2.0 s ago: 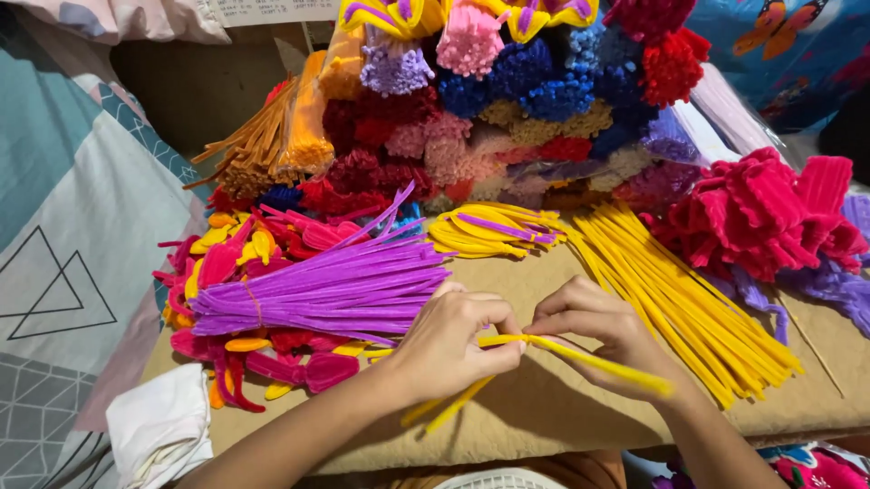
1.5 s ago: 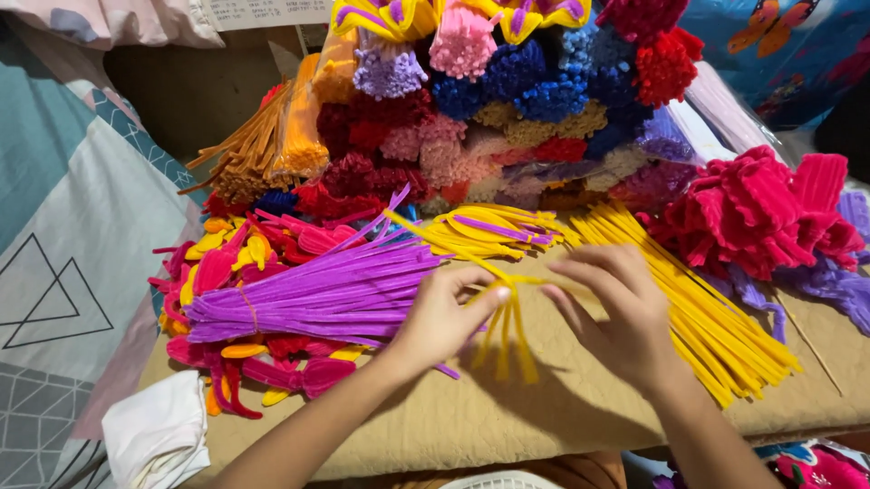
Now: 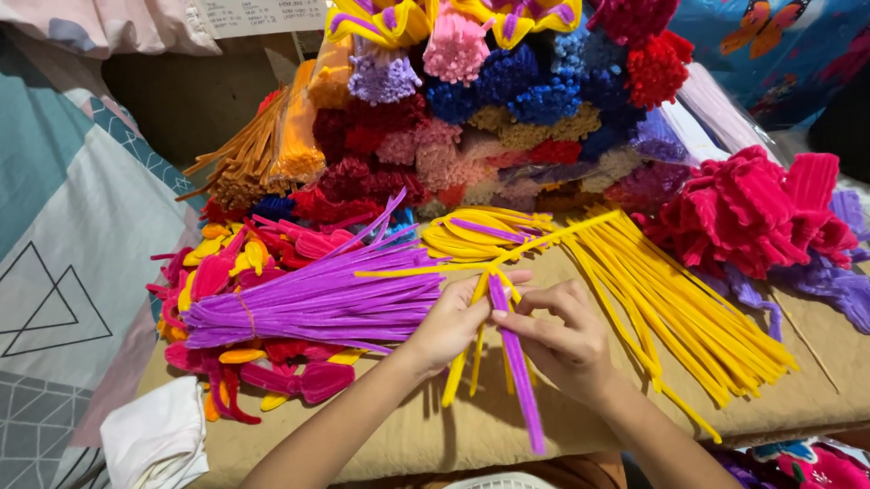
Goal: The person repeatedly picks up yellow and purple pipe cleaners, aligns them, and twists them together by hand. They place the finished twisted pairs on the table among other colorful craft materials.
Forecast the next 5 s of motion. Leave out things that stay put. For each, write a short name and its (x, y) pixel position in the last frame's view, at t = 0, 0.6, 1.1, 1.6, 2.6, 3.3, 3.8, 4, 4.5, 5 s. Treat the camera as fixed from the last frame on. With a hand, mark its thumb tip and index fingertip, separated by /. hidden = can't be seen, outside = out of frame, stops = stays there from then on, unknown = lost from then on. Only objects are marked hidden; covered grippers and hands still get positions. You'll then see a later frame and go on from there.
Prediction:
yellow and purple pipe cleaner petal: (495, 292) (508, 297) (515, 300) (537, 287) (530, 290) (512, 300) (538, 357) (535, 358) (520, 327) (516, 309)
left hand: (510, 282)/(525, 270) (488, 311)/(496, 324) (499, 318)/(496, 332) (486, 308)/(473, 258) (542, 332)/(540, 369) (537, 345)/(560, 337) (545, 420)/(573, 446) (543, 414)/(570, 440) (537, 365)/(559, 380) (544, 370)/(575, 376)
right hand: (510, 323)/(496, 319) (521, 305)/(504, 275) (512, 310)/(517, 312) (534, 288)/(533, 285) (533, 283)/(533, 279) (527, 318)/(513, 279) (563, 358)/(525, 340) (558, 355)/(529, 341) (525, 309)/(521, 308) (517, 295)/(508, 293)

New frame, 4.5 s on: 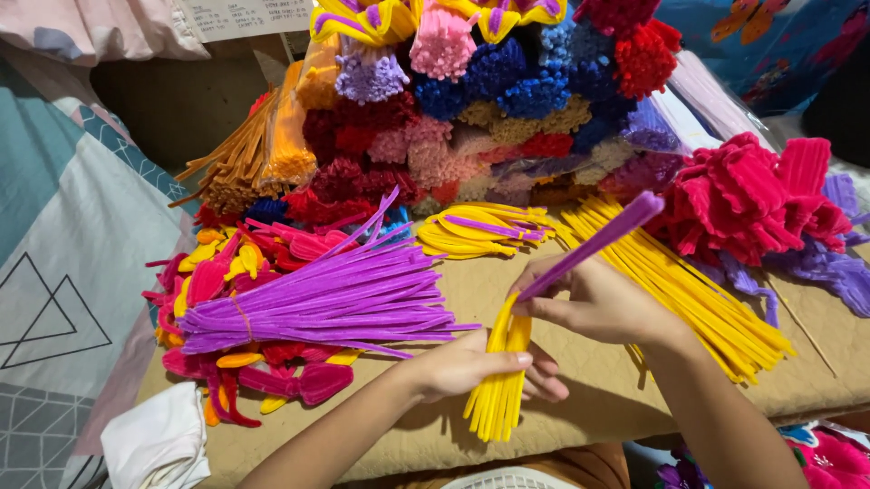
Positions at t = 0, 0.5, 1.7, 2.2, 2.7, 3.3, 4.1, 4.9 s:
yellow and purple pipe cleaner petal: (514, 323) (509, 305) (439, 322) (432, 312) (431, 317) (445, 305) (472, 301) (445, 370)
left hand: (532, 360)/(554, 375) (538, 365)/(569, 370) (505, 304)/(522, 257) (489, 290)/(503, 244) (491, 295)/(512, 251) (452, 280)/(459, 234) (454, 359)/(442, 324) (509, 341)/(508, 351)
right hand: (518, 305)/(514, 304) (508, 291)/(500, 289) (531, 311)/(518, 307) (513, 344)/(513, 295) (524, 329)/(515, 309) (528, 309)/(528, 304) (570, 288)/(564, 288) (524, 337)/(511, 334)

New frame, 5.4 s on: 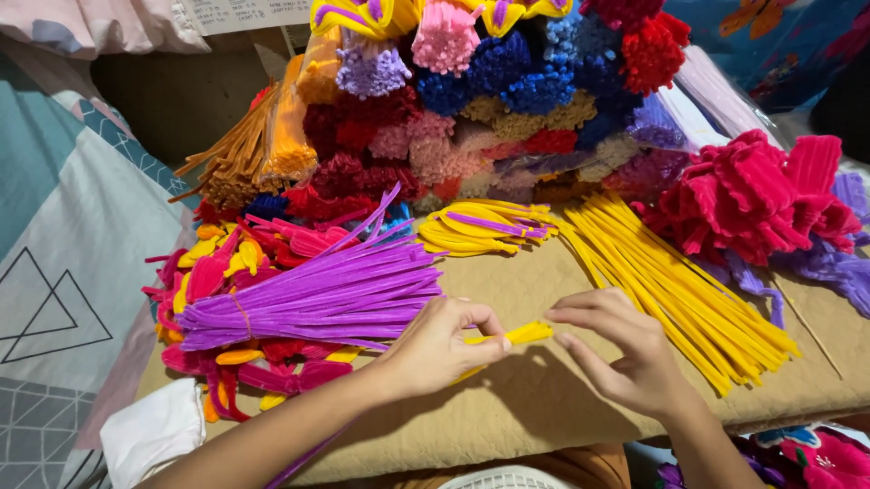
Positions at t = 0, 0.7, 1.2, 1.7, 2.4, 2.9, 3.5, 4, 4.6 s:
yellow and purple pipe cleaner petal: (469, 353) (504, 345) (457, 354) (452, 330) (455, 309) (525, 249) (511, 280) (492, 262) (482, 259)
left hand: (504, 346)/(500, 356) (528, 356)/(512, 351) (509, 299)/(511, 302) (513, 325)/(508, 324) (508, 345)/(514, 331) (423, 278)/(369, 213) (503, 238)/(530, 241) (484, 226)/(503, 223) (469, 227)/(478, 207)
right hand: (559, 337)/(548, 320) (533, 328)/(532, 330) (535, 306)/(534, 301) (515, 299)/(512, 302) (525, 334)/(520, 340) (545, 324)/(532, 324) (534, 339)/(528, 339) (524, 333)/(535, 321) (511, 310)/(517, 303)

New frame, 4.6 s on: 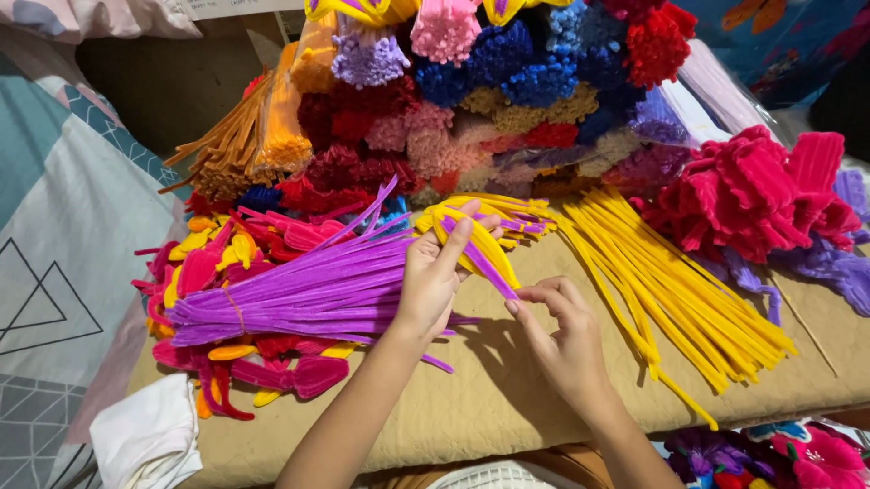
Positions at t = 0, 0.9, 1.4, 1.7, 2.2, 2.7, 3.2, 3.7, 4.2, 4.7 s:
yellow and purple pipe cleaner petal: (481, 254) (474, 255) (478, 255) (479, 253) (469, 254) (467, 260) (480, 271) (469, 355) (484, 354) (504, 388)
left hand: (469, 221)/(477, 201) (461, 225)/(468, 208) (457, 223)/(467, 205) (480, 235)/(487, 218) (515, 263)/(511, 241) (502, 257)/(506, 243) (447, 246)/(452, 225) (513, 349)/(518, 346) (506, 359)/(503, 365) (522, 400)/(527, 390)
right hand: (510, 305)/(516, 298) (515, 294)/(520, 286) (518, 295)/(524, 287) (514, 295)/(522, 284) (513, 292)/(521, 280) (519, 292)/(520, 290) (538, 301)/(546, 295) (527, 347)/(526, 344) (560, 341)/(542, 325) (579, 390)/(574, 376)

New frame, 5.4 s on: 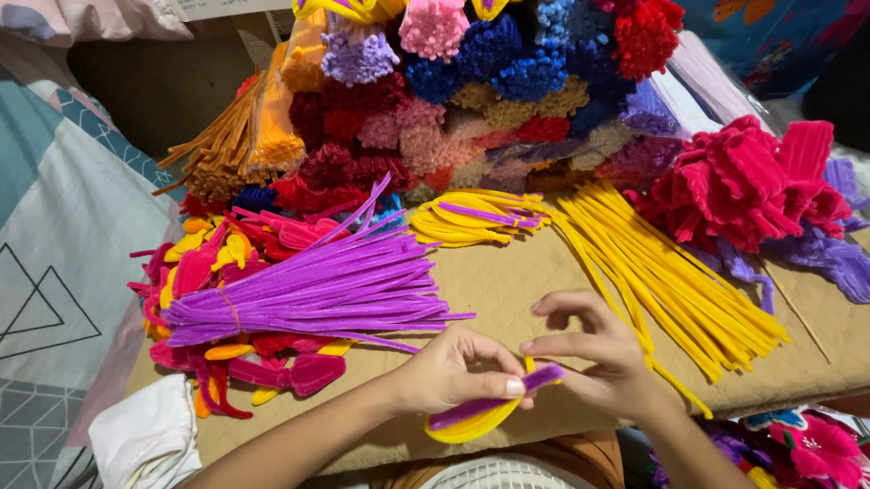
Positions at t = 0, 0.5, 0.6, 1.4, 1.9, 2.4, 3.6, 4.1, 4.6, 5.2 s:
yellow and purple pipe cleaner petal: (487, 405) (471, 376) (466, 372) (454, 339) (468, 328) (465, 341) (453, 324) (455, 338) (489, 260) (485, 251)
left hand: (524, 387)/(531, 396) (514, 333)/(520, 343) (507, 335)/(508, 345) (496, 324)/(490, 324) (498, 315)/(497, 319) (501, 311)/(501, 322) (510, 323)/(504, 322) (507, 323)/(500, 327) (516, 313)/(518, 281) (525, 293)/(504, 307)
right hand: (539, 369)/(527, 349) (537, 336)/(534, 335) (532, 336)/(528, 336) (508, 330)/(506, 319) (553, 310)/(542, 295) (539, 310)/(538, 308) (522, 318)/(525, 318) (516, 320)/(516, 310) (526, 319)/(518, 325) (517, 312)/(513, 306)

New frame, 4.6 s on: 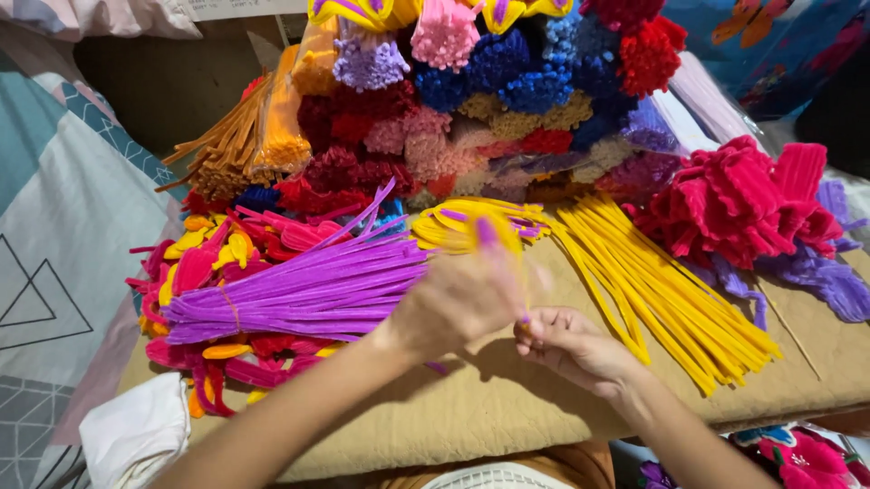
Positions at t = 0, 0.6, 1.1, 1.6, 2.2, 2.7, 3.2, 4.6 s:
yellow and purple pipe cleaner petal: (496, 265) (493, 255) (490, 280) (479, 216) stops
single yellow pipe cleaner: hidden hidden hidden hidden hidden hidden (757, 331) (436, 213)
left hand: (520, 318)/(523, 287) (529, 299)/(507, 312) (456, 241)/(436, 280) (389, 214)/(386, 193) (449, 244)/(454, 227) (491, 277)/(500, 269) (494, 285)/(502, 272) (331, 205)/(344, 178)
right hand: (528, 325)/(520, 331) (520, 318)/(516, 311) (532, 326)/(525, 319) (524, 201)/(529, 199) (663, 287)/(662, 290) (659, 277)/(655, 264) (711, 300)/(708, 316) (553, 231)/(558, 223)

